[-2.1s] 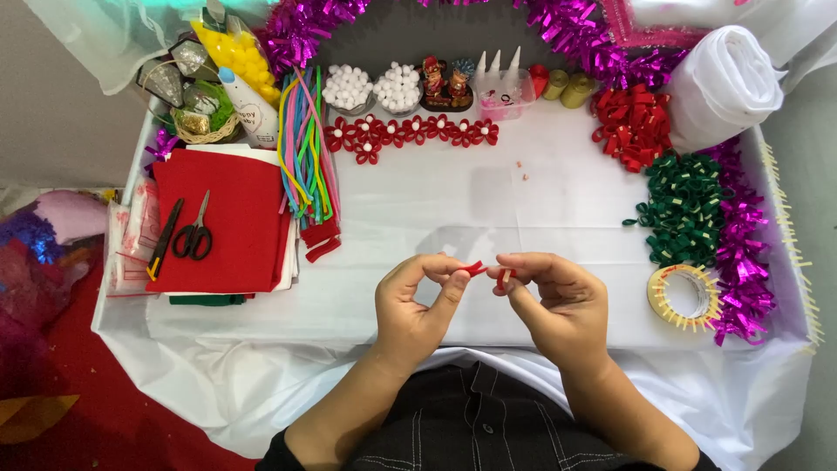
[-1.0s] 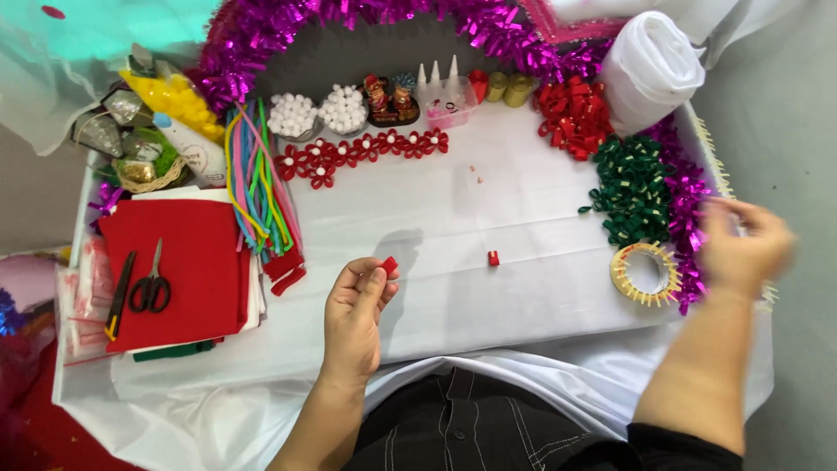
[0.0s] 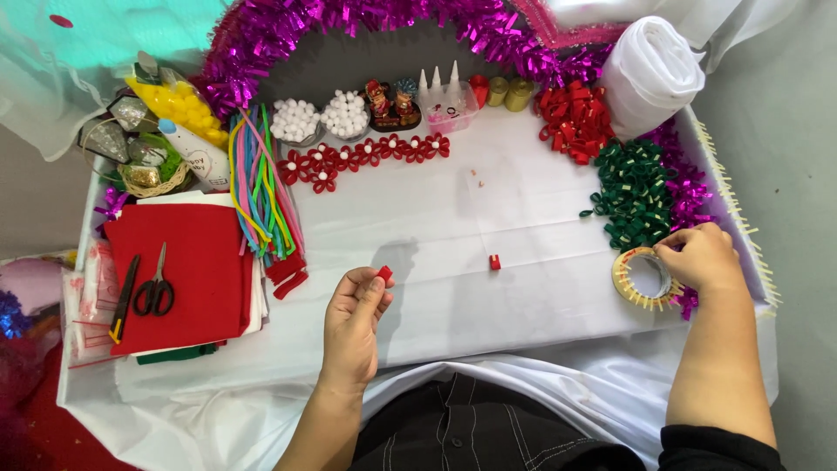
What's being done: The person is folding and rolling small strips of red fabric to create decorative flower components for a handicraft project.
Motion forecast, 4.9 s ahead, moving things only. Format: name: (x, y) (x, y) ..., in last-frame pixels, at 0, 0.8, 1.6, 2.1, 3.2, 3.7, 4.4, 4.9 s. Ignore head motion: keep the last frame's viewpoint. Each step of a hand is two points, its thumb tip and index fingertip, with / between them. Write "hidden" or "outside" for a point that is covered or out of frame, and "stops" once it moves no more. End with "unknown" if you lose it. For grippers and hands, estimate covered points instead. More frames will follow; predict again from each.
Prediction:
folded red felt petal: (385, 273) (391, 272) (442, 281) (440, 283) (439, 287) (438, 292) (439, 296) (436, 304)
small piece of tape: hidden (661, 233) (466, 264) hidden (478, 281) hidden hidden (451, 303)
left hand: (378, 282)/(378, 275) (386, 281)/(383, 267) (445, 286)/(434, 268) (444, 286)/(445, 275) (432, 286)/(441, 290) (435, 293)/(440, 293) (437, 299)/(441, 294) (438, 304)/(438, 305)
right hand: (657, 246)/(658, 250) (678, 229)/(672, 235) (451, 295)/(469, 262) (444, 289)/(479, 284) (477, 299)/(486, 274) (456, 298)/(458, 292) (449, 296)/(457, 293) (450, 302)/(464, 304)

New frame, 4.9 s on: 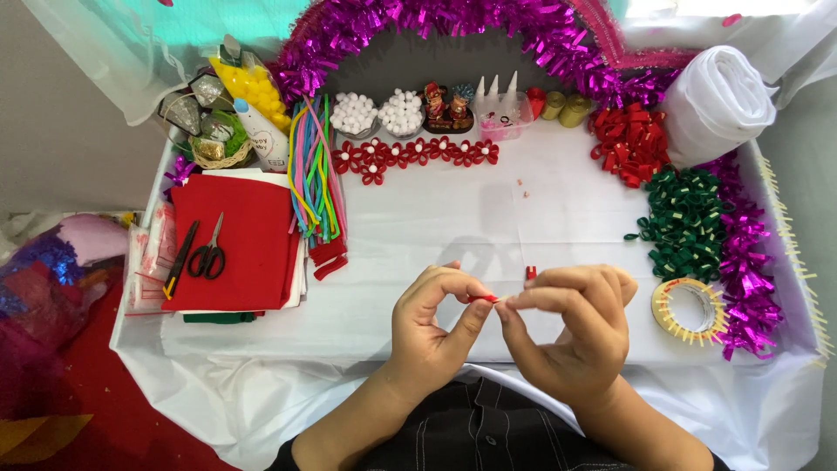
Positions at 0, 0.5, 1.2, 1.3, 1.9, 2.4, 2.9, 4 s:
red felt petal cluster: (531, 273) (531, 273) (531, 273) (531, 273) (531, 273) (531, 273) (533, 272) (520, 307)
folded red felt petal: (487, 300) (475, 303) (477, 309) (479, 310) (481, 300) (472, 275) (451, 259) (481, 316)
small piece of tape: (501, 301) (487, 296) (490, 307) hidden hidden hidden hidden (486, 311)
left hand: (488, 300)/(487, 302) (482, 301)/(478, 305) (479, 306)/(476, 305) (483, 309)/(480, 305) (484, 300)/(476, 303) (472, 281)/(469, 277) (446, 264)/(444, 256) (492, 320)/(471, 313)
right hand: (500, 299)/(515, 303) (495, 306)/(499, 305) (497, 316)/(492, 311) (501, 316)/(493, 312) (498, 301)/(497, 299) (555, 242)/(555, 229) (531, 276)/(536, 267) (530, 313)/(554, 286)

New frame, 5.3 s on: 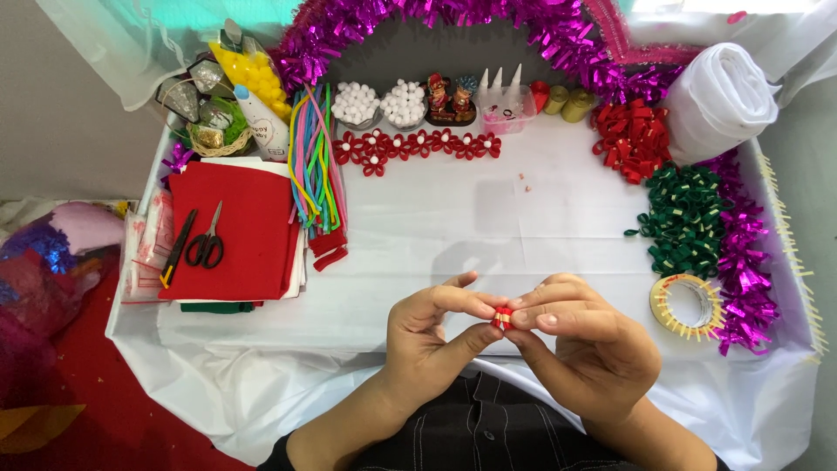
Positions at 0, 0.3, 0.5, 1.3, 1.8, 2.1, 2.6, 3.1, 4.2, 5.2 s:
red felt petal cluster: (505, 318) (504, 321) (502, 320) (499, 301) (492, 299) (490, 301) (487, 298) (490, 243) (493, 256) (493, 256)
folded red felt petal: (498, 319) (498, 322) (497, 321) (495, 298) (488, 299) (487, 302) (484, 299) hidden hidden hidden
red felt strip: (331, 259) (331, 259) (331, 259) (331, 259) (331, 259) (331, 259) (331, 259) hidden (324, 257) (411, 263)
left hand: (502, 328)/(488, 317) (503, 331)/(487, 323) (502, 332)/(487, 323) (484, 306)/(485, 303) (484, 304)/(480, 294) (488, 311)/(478, 301) (489, 311)/(484, 290) (392, 251)/(361, 219) (331, 262)/(328, 251) (410, 273)/(412, 262)
right hand: (509, 334)/(542, 322) (507, 337)/(542, 325) (509, 337)/(534, 325) (491, 323)/(527, 296) (491, 329)/(533, 282) (498, 316)/(533, 282) (498, 313)/(526, 284) (493, 248)/(513, 227) (621, 244)/(638, 238) (533, 198)/(513, 169)

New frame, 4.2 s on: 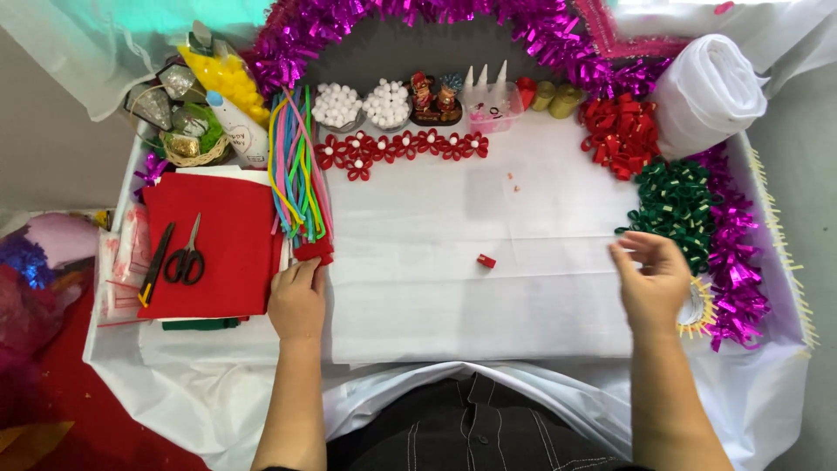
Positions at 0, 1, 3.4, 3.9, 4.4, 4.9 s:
red felt strip: (311, 266) (400, 272) (405, 277) (459, 299) (472, 298) (470, 321)
left hand: (319, 270)/(315, 259) (400, 280)/(402, 270) (405, 278)/(404, 270) (457, 301)/(463, 286) (467, 300)/(463, 265) (475, 307)/(479, 299)
right hand: (613, 243)/(630, 236) (523, 196)/(501, 167) (743, 281)/(764, 255) (472, 315)/(465, 296) (470, 312)/(476, 303) (473, 325)/(473, 325)

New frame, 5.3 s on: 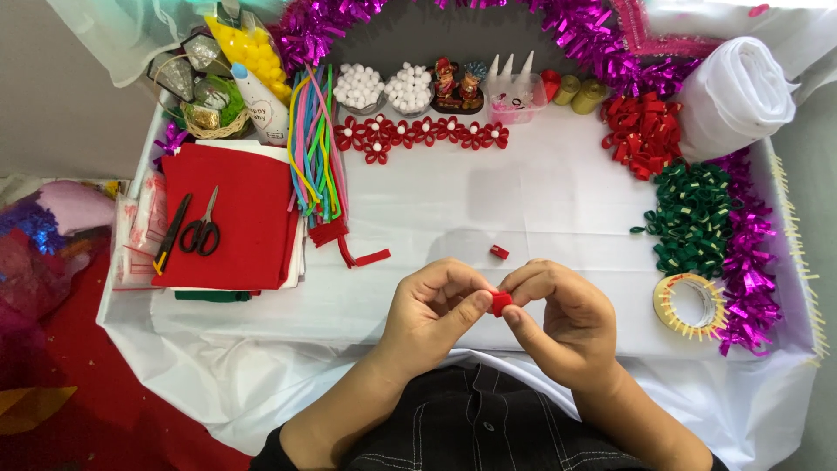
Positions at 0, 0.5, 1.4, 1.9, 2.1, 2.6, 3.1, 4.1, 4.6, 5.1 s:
red felt strip: (500, 304) (504, 301) (502, 282) (467, 276) (431, 275) (380, 268) (384, 267) (504, 234) (483, 256) (484, 257)
small piece of tape: hidden hidden hidden hidden hidden hidden hidden (533, 241) (494, 264) (495, 264)
left hand: (489, 295)/(490, 296) (492, 302)/(497, 295) (500, 289)/(500, 281) (469, 283)/(469, 274) (432, 282)/(428, 274) (383, 270)/(379, 267) (388, 268)/(381, 264) (501, 241)/(501, 234) (483, 256)/(486, 255) (489, 261)/(490, 256)
right hand: (504, 307)/(511, 313) (504, 303)/(512, 308) (512, 287)/(514, 285) (721, 201)/(719, 200) (815, 158)/(813, 160) (800, 150)/(783, 165) (781, 151)/(800, 163) (546, 240)/(545, 239) (507, 264)/(507, 262) (503, 256)/(509, 256)

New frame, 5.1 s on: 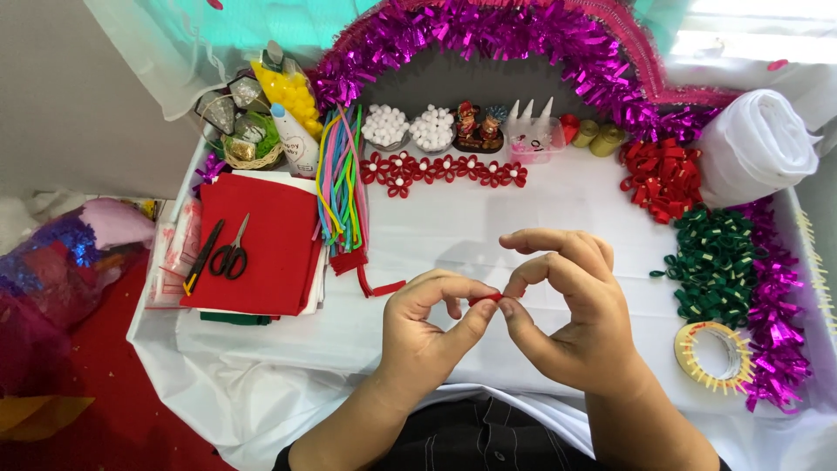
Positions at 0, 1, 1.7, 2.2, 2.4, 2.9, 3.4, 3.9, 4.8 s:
red felt petal cluster: (512, 287) (512, 287) (512, 287) (512, 287) (512, 287) (514, 288) (548, 326) (543, 375) (526, 287)
red felt strip: (488, 298) (487, 313) (502, 323) (496, 317) (470, 295) (454, 275) (468, 304) (494, 352) (403, 268)
small piece of tape: (499, 306) (502, 306) hidden hidden hidden (446, 268) (465, 303) (494, 355) hidden
left hand: (493, 302)/(494, 297) (494, 312)/(493, 310) (499, 326)/(499, 323) (494, 320)/(494, 320) (462, 289)/(470, 290) (448, 275)/(452, 269) (482, 309)/(459, 304) (509, 376)/(483, 341) (398, 277)/(404, 273)
right hand: (507, 299)/(512, 299) (508, 311)/(510, 309) (525, 328)/(521, 317) (506, 316)/(512, 317) (541, 288)/(543, 273) (512, 297)/(514, 287) (539, 344)/(571, 326) (541, 395)/(551, 369) (533, 295)/(540, 286)

